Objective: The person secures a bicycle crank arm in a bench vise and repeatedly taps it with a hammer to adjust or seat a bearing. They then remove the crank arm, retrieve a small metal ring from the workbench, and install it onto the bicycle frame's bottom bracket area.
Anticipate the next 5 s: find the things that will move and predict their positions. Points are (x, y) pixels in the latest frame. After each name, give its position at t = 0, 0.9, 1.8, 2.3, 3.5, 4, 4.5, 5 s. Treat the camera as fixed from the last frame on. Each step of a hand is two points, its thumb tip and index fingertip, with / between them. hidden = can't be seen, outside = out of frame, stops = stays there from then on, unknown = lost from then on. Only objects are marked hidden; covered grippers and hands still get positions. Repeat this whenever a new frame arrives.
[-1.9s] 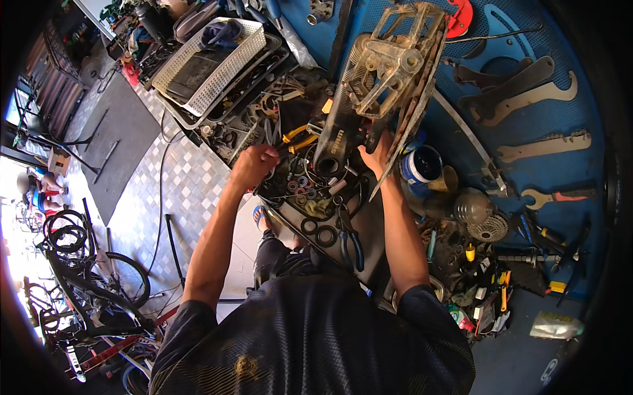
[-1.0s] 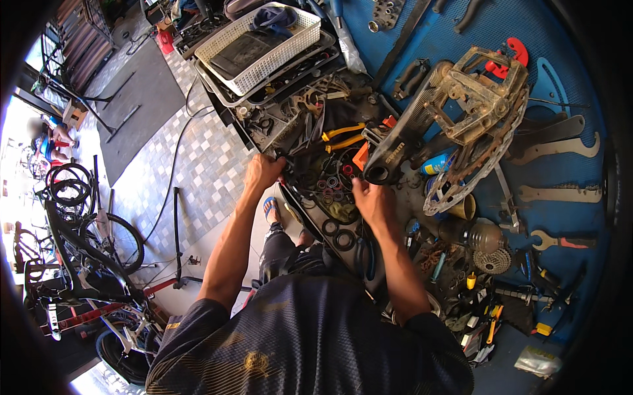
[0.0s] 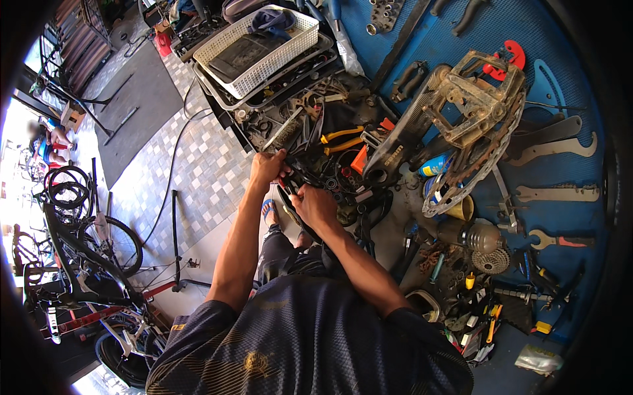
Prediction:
short black metal tube: hidden (338, 212) (334, 209) (323, 209) (327, 218) (274, 179) (259, 154) (154, 123)
hammer with blue head and black handle: (407, 253) (407, 253) (407, 253) (407, 253) (407, 253) (410, 242) (421, 258) (247, 205)
left hand: (283, 149)/(286, 168) (296, 179)/(296, 175) (313, 211)/(313, 201) (308, 205)/(307, 198) (312, 213)/(316, 195) (281, 185)/(293, 177) (248, 152)/(268, 148) (148, 126)/(161, 118)
right hand: (291, 198)/(301, 196) (355, 212)/(349, 210) (355, 214)/(346, 208) (340, 228)/(334, 217) (315, 232)/(333, 215) (402, 246)/(420, 244) (413, 262)/(423, 256) (235, 211)/(240, 207)

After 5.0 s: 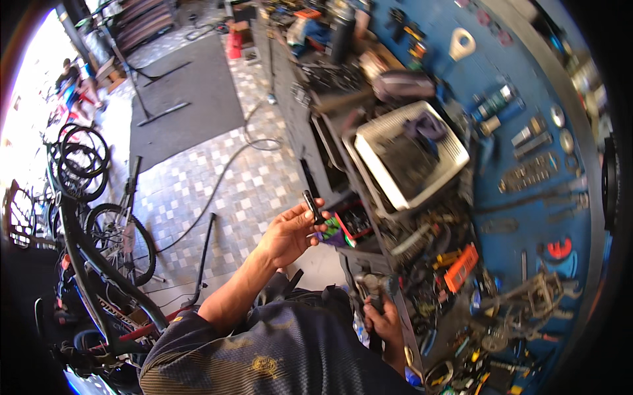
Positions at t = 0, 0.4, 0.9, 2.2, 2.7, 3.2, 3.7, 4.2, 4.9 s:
short black metal tube: (313, 207) (190, 146) (164, 56) outside outside outside outside outside outside
hammer with blue head and black handle: (374, 301) (268, 199) (218, 70) outside outside outside outside outside outside
left hand: (308, 212)/(320, 202) (194, 149)/(195, 140) (166, 56)/(165, 54) outside outside outside outside outside outside
right hand: (365, 307)/(367, 302) (270, 211)/(278, 210) (221, 85)/(231, 88) (205, 2)/(211, 1) outside outside outside outside outside

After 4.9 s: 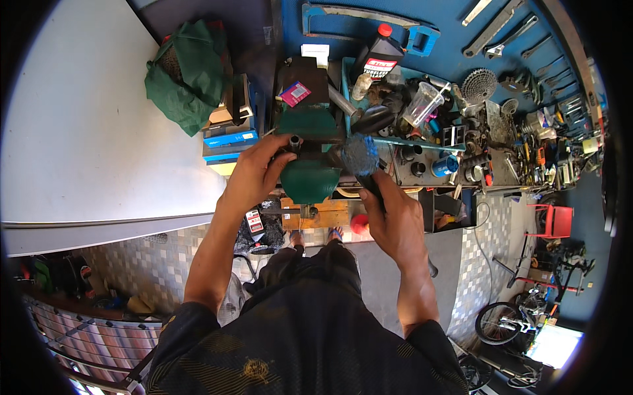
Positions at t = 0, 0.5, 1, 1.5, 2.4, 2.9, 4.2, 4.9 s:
hammer with blue head and black handle: (363, 172) (339, 154) (337, 146) (338, 144) (331, 147) (329, 147) stops
right hand: (366, 193)/(373, 169) (342, 180)/(351, 154) (343, 173)/(351, 143) (346, 172)/(352, 141) (339, 174)/(343, 142) (338, 174)/(343, 142) (338, 174)/(343, 145) (336, 173)/(341, 140)

